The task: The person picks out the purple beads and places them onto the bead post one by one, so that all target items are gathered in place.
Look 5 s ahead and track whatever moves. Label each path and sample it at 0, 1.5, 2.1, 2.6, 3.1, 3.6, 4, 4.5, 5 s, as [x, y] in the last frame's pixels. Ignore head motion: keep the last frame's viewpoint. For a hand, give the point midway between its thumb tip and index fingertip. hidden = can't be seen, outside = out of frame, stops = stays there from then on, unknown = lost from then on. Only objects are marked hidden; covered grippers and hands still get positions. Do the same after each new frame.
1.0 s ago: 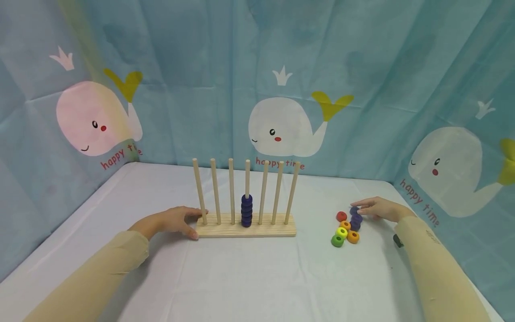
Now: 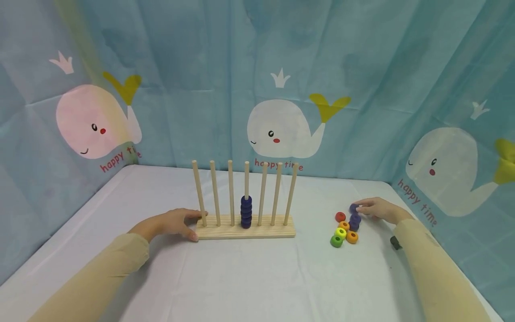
purple wooden bead: [354, 208] [357, 196] [344, 191] [326, 190] [312, 188] [297, 185] [287, 181] [275, 180] [264, 169]
right hand: [352, 210] [354, 196] [342, 190] [325, 189] [309, 188] [295, 186] [283, 183] [270, 182] [257, 171]

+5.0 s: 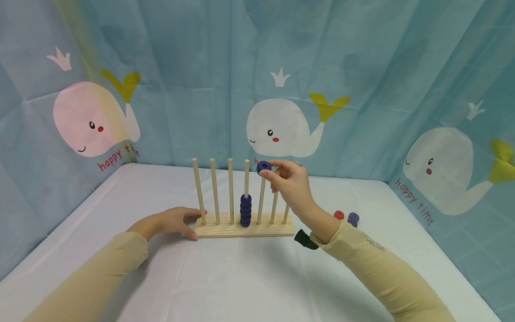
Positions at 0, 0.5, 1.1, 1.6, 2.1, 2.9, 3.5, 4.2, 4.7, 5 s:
purple wooden bead: [264, 168] [251, 158] [247, 159] [246, 192] stops
right hand: [257, 169] [244, 158] [238, 158] [250, 159] [279, 168] [324, 172] [346, 175] [353, 193] [355, 210] [354, 215]

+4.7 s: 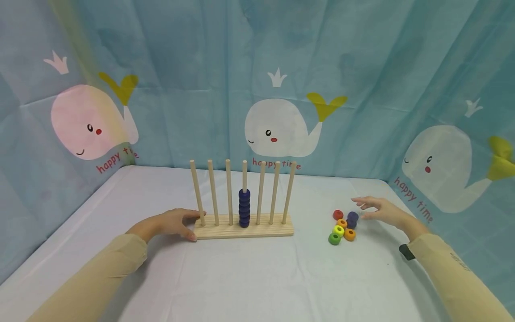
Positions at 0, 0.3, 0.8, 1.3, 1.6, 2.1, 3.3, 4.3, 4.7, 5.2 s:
purple wooden bead: [352, 216] [352, 216] [352, 216] [353, 216] [356, 215] [359, 215] [349, 200] [328, 194] [316, 193] [300, 188]
right hand: [354, 210] [353, 215] [348, 220] [348, 220] [351, 218] [355, 219] [345, 202] [325, 195] [312, 195] [294, 192]

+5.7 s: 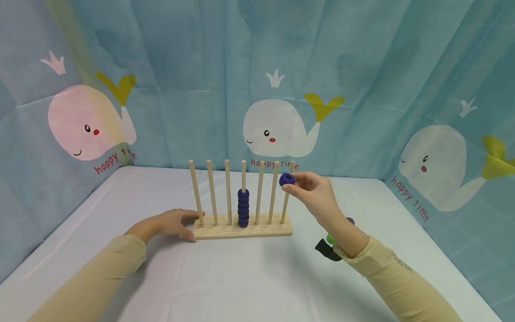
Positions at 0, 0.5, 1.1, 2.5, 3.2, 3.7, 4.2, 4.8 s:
purple wooden bead: [286, 181] [275, 175] [261, 165] [245, 159] [243, 186] stops
right hand: [281, 185] [269, 178] [253, 166] [236, 158] [257, 163] [275, 167] [299, 170] [330, 178]

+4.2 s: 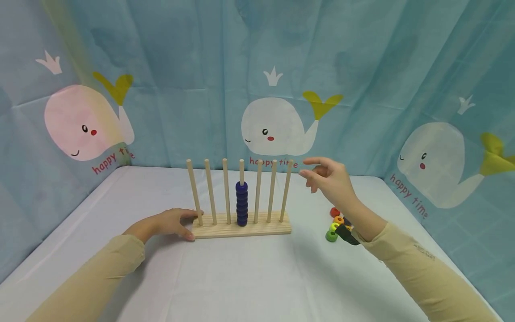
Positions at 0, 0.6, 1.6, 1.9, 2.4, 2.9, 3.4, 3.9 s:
right hand: [297, 169] [328, 177] [349, 199] [350, 205] [350, 212] [345, 219] [343, 223] [343, 223]

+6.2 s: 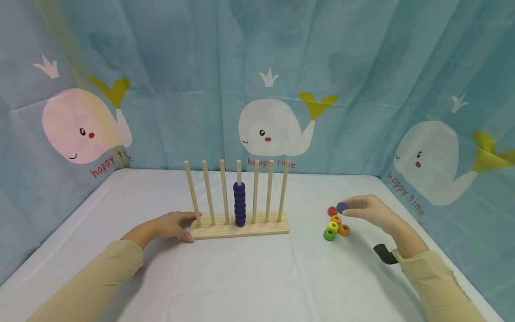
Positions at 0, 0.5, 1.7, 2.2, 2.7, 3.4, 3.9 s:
purple wooden bead: [342, 207] [336, 201] [305, 181] [288, 171] [270, 165] [246, 159] hidden
right hand: [338, 209] [331, 202] [301, 184] [284, 174] [264, 167] [238, 159] unknown

